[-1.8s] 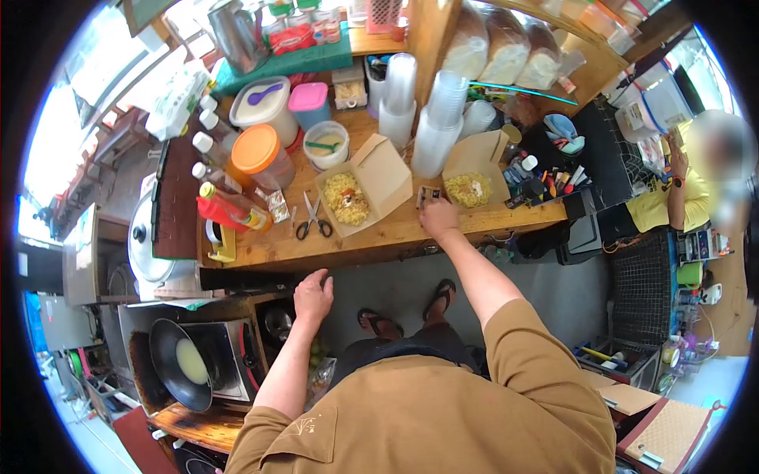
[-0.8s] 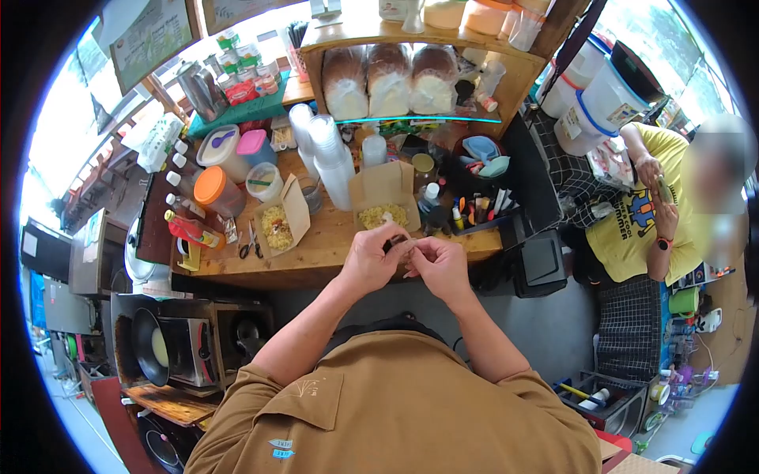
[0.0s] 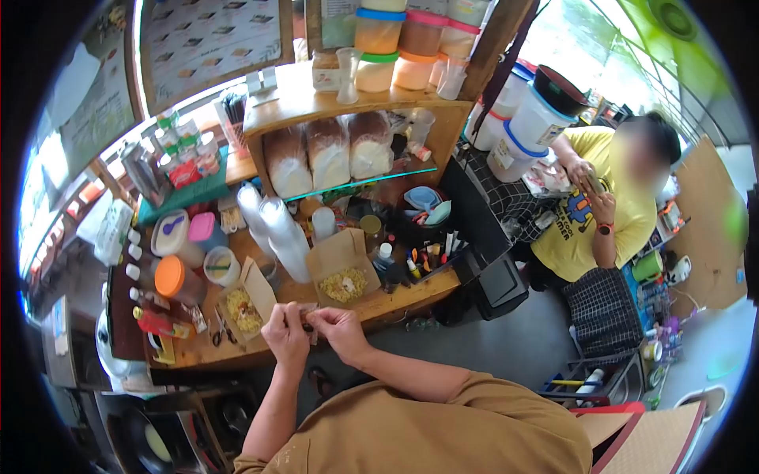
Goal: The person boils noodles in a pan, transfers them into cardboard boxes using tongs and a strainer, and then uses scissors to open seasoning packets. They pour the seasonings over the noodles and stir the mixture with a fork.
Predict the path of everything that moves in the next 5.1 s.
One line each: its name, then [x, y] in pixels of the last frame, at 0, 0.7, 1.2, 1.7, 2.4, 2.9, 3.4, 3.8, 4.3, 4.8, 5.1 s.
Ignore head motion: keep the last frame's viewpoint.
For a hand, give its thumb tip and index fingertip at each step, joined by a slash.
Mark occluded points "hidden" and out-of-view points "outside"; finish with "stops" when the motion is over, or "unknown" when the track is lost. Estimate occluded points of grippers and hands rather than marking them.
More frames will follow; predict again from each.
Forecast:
orange and black seasoning packet: [308, 320] [352, 310] [321, 318] [318, 290] [356, 275] [363, 275] [346, 274] [339, 285] [341, 293] [351, 300] [352, 304]
black-handled scissors: [222, 328] [222, 328] [210, 347] [240, 366] [293, 292] [305, 294] [291, 298] [284, 311] [290, 317] [303, 321] [316, 324]
left hand: [289, 305]/[296, 316] [217, 337]/[211, 335] [214, 361]/[216, 359] [244, 388]/[243, 377] [275, 323]/[288, 293] [291, 321]/[298, 293] [277, 325]/[287, 293] [267, 337]/[282, 303] [278, 344]/[285, 316] [285, 347]/[297, 318] [298, 350]/[306, 320]
right hand: [308, 317]/[305, 321] [358, 303]/[350, 302] [331, 310]/[321, 307] [320, 288]/[315, 280] [349, 275]/[339, 270] [356, 277]/[346, 273] [337, 282]/[327, 278] [327, 304]/[329, 301] [332, 323]/[345, 313] [343, 329]/[355, 320] [345, 331]/[355, 320]

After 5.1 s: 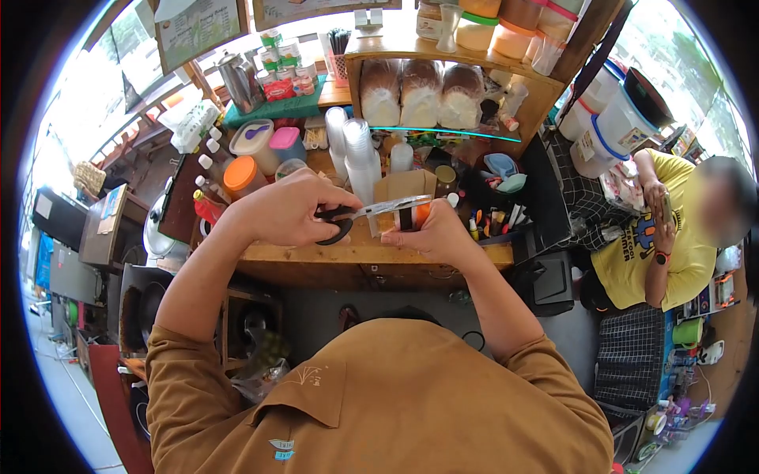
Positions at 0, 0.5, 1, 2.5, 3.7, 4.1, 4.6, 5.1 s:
orange and black seasoning packet: [403, 217] [400, 230] [366, 244] [408, 227] [402, 222] stops
black-handled scissors: [362, 212] [366, 227] [333, 250] [275, 231] stops
left hand: [336, 229]/[354, 207] [344, 241]/[363, 221] [312, 268]/[334, 242] [276, 240]/[266, 240] [394, 228]/[386, 228] [394, 221]/[394, 234] [400, 218]/[397, 224] [397, 218]/[394, 226]
right hand: [387, 239]/[401, 235] [388, 249]/[402, 243] [357, 262]/[364, 253] [404, 228]/[402, 231] [396, 226]/[399, 230] [399, 219]/[402, 224] [400, 224]/[404, 224] [402, 217]/[402, 221]

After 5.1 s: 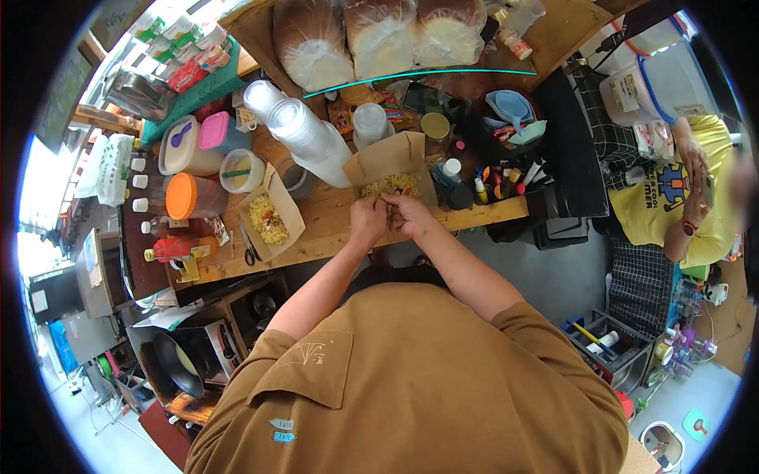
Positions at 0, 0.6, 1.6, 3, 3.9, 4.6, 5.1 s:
left hand: [381, 199]/[381, 206] [383, 199]/[380, 205] [386, 198]/[384, 204] [383, 205]/[381, 214] [388, 206]/[384, 213] [395, 211]/[389, 207] [381, 214]/[376, 213]

